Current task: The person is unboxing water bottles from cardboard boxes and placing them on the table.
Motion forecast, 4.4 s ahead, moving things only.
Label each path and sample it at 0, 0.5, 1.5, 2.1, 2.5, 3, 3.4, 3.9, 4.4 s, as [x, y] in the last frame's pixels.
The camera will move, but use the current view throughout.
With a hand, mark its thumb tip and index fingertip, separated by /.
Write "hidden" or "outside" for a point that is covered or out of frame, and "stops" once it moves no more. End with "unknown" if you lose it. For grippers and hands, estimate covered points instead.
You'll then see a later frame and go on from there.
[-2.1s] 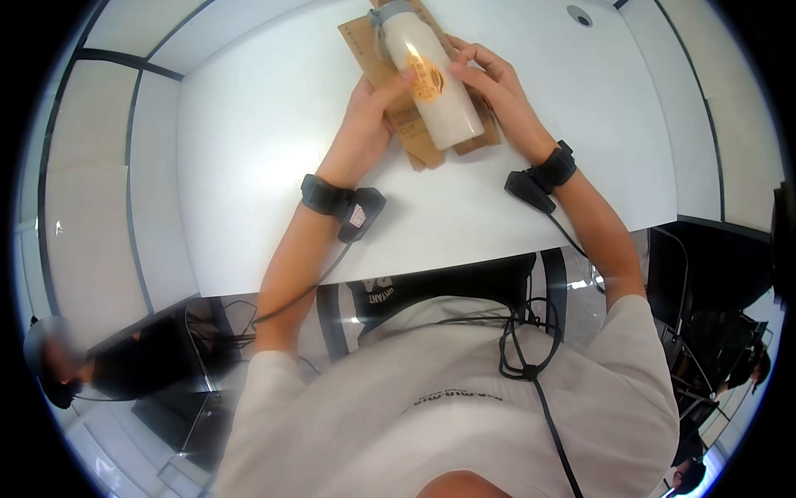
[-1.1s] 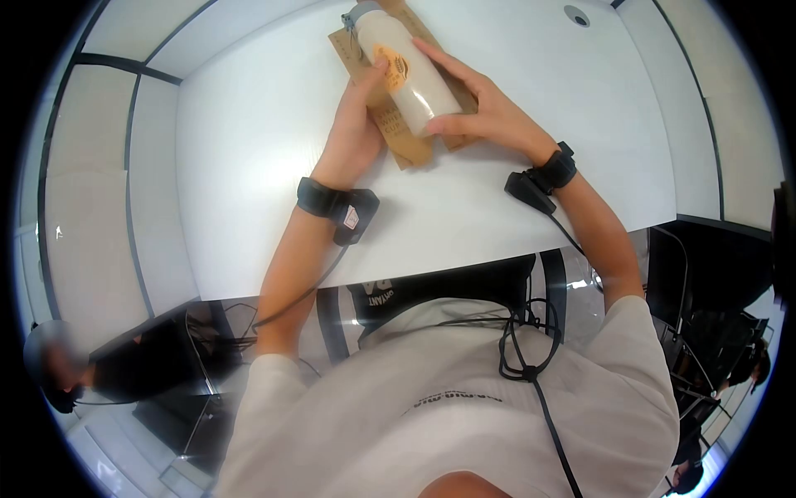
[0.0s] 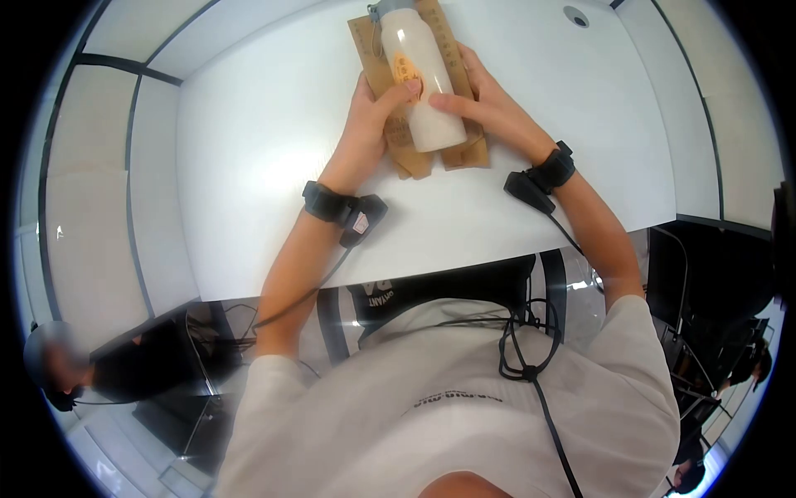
right hand: [430, 98]/[444, 42] [426, 103]/[447, 40] [426, 102]/[449, 41] [428, 97]/[451, 39] [431, 86]/[449, 38] [434, 80]/[450, 38] stops

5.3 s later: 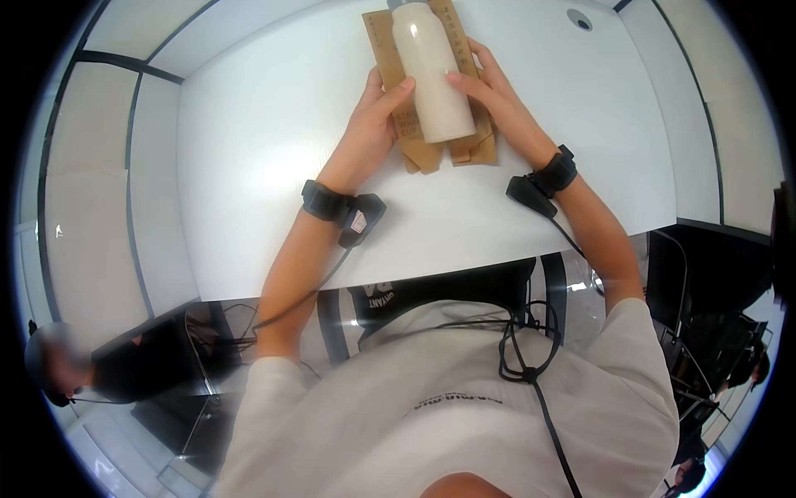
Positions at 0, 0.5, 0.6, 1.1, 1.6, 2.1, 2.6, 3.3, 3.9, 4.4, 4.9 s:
cream water bottle with grey cap: [433, 68] [435, 68] [435, 67] [433, 68] [433, 68] [434, 66] [435, 66] [434, 65] [433, 65] [432, 69] [412, 81]
flattened brown cardboard box: [429, 83] [431, 83] [431, 82] [429, 81] [429, 81] [432, 81] [433, 82] [433, 80] [433, 80] [434, 84] [420, 100]
left hand: [412, 74]/[406, 59] [409, 75]/[403, 58] [411, 75]/[404, 58] [409, 77]/[404, 56] [409, 76]/[403, 54] [408, 74]/[402, 51] [405, 73]/[403, 58] [405, 72]/[399, 55] [431, 89]/[399, 50] [441, 101]/[401, 51] [419, 113]/[391, 64]
right hand: [449, 73]/[460, 40] [456, 64]/[458, 40] [460, 62]/[459, 37] [452, 67]/[459, 39] [450, 67]/[460, 39] [453, 68]/[462, 40] [450, 69]/[466, 38] [451, 69]/[470, 39] [447, 72]/[471, 39] [443, 78]/[471, 41] [466, 55]/[470, 37]

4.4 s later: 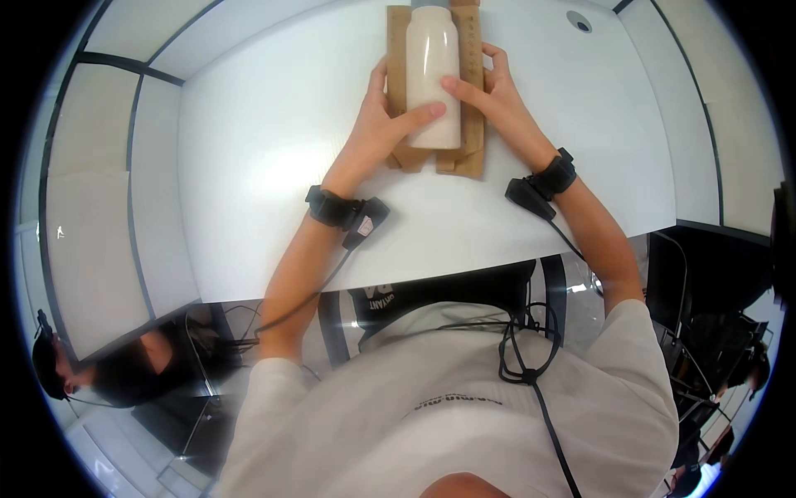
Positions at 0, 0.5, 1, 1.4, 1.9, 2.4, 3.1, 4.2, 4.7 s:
cream water bottle with grey cap: [433, 72] [412, 84] [234, 241] [200, 287] [244, 374] [244, 374] [244, 374] [244, 374] [211, 258]
flattened brown cardboard box: [434, 87] [420, 103] [232, 204] [208, 239] stops
green and brown cardboard box: hidden hidden hidden hidden hidden [150, 338] [138, 372] [366, 134] [422, 77]
left hand: [442, 105]/[401, 54] [420, 117]/[392, 67] [224, 229]/[194, 197] [206, 262]/[184, 255] [128, 355]/[123, 361] [130, 311]/[114, 322] [120, 368]/[109, 396] [323, 182]/[261, 143] [221, 258]/[185, 230]
right hand: [443, 82]/[472, 44] [467, 58]/[470, 40] [462, 66]/[466, 36] [479, 55]/[480, 29] [480, 55]/[476, 33] [479, 51]/[477, 37] [435, 98]/[426, 84] [414, 191]/[385, 151] [431, 114]/[413, 87]

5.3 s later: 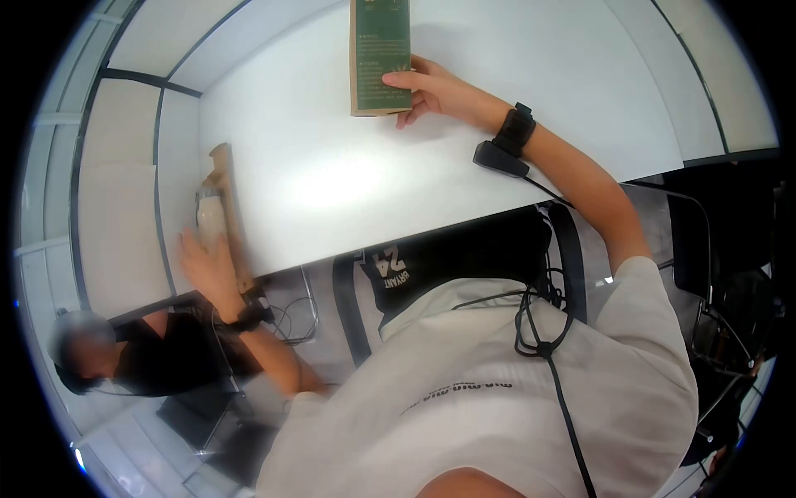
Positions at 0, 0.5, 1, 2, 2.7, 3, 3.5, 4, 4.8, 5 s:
green and brown cardboard box: [381, 54] [379, 58] [379, 61] [382, 37] [373, 59] [362, 54] [355, 53] [354, 54] [406, 42] [404, 42]
left hand: [215, 231]/[184, 224] [210, 232]/[189, 222] [215, 234]/[187, 227] [405, 93]/[363, 42] [378, 72]/[364, 53] [338, 58]/[364, 51] [340, 62]/[360, 48] [349, 63]/[358, 46] [322, 55]/[365, 45] [349, 59]/[374, 52]
right hand: [385, 77]/[383, 65] [386, 82]/[384, 70] [386, 83]/[385, 72] [390, 79]/[411, 46] [390, 76]/[397, 58] [390, 66]/[391, 54] [391, 67]/[387, 45] [386, 89]/[381, 38] [411, 55]/[410, 0] [425, 50]/[412, 3]

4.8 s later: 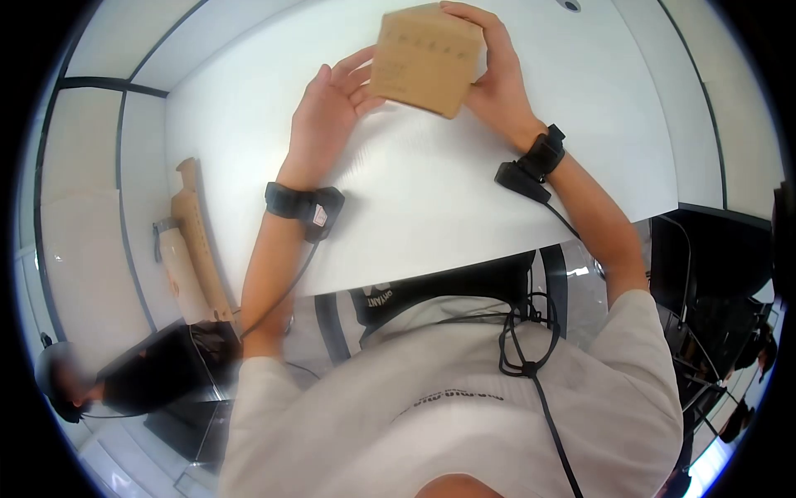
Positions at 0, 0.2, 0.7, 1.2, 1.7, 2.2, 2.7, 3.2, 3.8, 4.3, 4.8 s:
green and brown cardboard box: [429, 56] [426, 54] [426, 59] [428, 61] [428, 63] [420, 73] [406, 79] [403, 83] [399, 72] [404, 70] [410, 67]
left hand: [321, 60]/[373, 49] [355, 70]/[382, 59] [363, 77]/[393, 72] [369, 81]/[390, 71] [377, 89]/[393, 73] [409, 119]/[392, 61] [382, 93]/[358, 40] [347, 72]/[339, 66] [391, 113]/[361, 48] [339, 90]/[323, 57] [354, 91]/[349, 76]
right hand: [433, 73]/[448, 7] [449, 67]/[447, 10] [452, 64]/[448, 9] [447, 68]/[448, 8] [442, 70]/[443, 9] [440, 70]/[441, 10] [445, 72]/[435, 19] [436, 88]/[411, 41] [427, 85]/[424, 20] [421, 88]/[428, 14] [422, 83]/[433, 9]

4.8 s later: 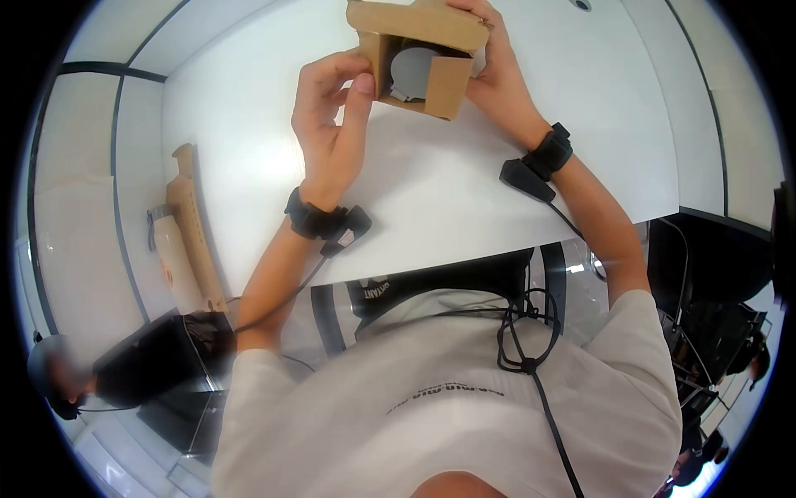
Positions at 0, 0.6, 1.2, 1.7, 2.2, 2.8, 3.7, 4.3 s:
green and brown cardboard box: [424, 56] [413, 61] [400, 52] [474, 35] [457, 41] [445, 43] stops
left hand: [366, 77]/[360, 61] [431, 138]/[355, 55] [367, 71]/[309, 40] [397, 81]/[348, 12] [429, 109]/[411, 38] [425, 102]/[405, 42] [412, 90]/[403, 40] [389, 94]/[398, 41]
right hand: [433, 74]/outside [441, 73]/[439, 9] [434, 75]/[452, 17] [465, 23]/[478, 4] [493, 2]/[448, 10] [462, 25]/[433, 28] [464, 28]/[435, 30] [458, 35]/[434, 28]

